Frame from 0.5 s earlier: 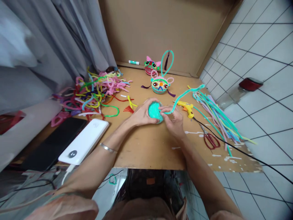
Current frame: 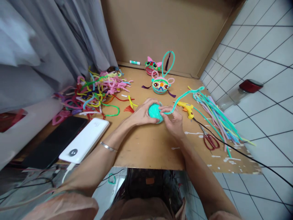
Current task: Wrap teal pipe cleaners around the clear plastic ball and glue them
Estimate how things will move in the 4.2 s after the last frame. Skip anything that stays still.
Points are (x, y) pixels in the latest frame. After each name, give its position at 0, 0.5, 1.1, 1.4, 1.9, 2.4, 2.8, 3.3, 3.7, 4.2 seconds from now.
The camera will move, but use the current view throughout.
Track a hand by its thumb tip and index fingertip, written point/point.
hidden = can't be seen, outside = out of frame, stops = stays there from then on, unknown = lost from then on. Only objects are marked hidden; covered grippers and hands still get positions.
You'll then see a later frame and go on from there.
clear plastic ball wrapped in teal: (155, 112) (155, 112) (156, 113) (156, 112) (157, 117) (155, 117) (156, 117) (159, 120) stops
long teal pipe cleaner: (181, 97) (181, 98) (183, 98) (173, 77) (169, 81) (172, 79) (173, 80) (190, 92) (197, 93) (186, 91)
left hand: (158, 121)/(160, 106) (158, 119)/(160, 104) (159, 121)/(161, 105) (159, 119)/(158, 103) (158, 123)/(161, 108) (157, 122)/(159, 107) (157, 123)/(160, 107) (159, 128)/(165, 112) stops
right hand: (161, 113)/(161, 114) (161, 111)/(161, 112) (161, 111)/(160, 109) (165, 111)/(164, 106) (167, 110)/(164, 109) (165, 111)/(162, 111) (164, 111)/(164, 113) (164, 111)/(162, 105) (167, 110)/(162, 108) (169, 104)/(165, 101)

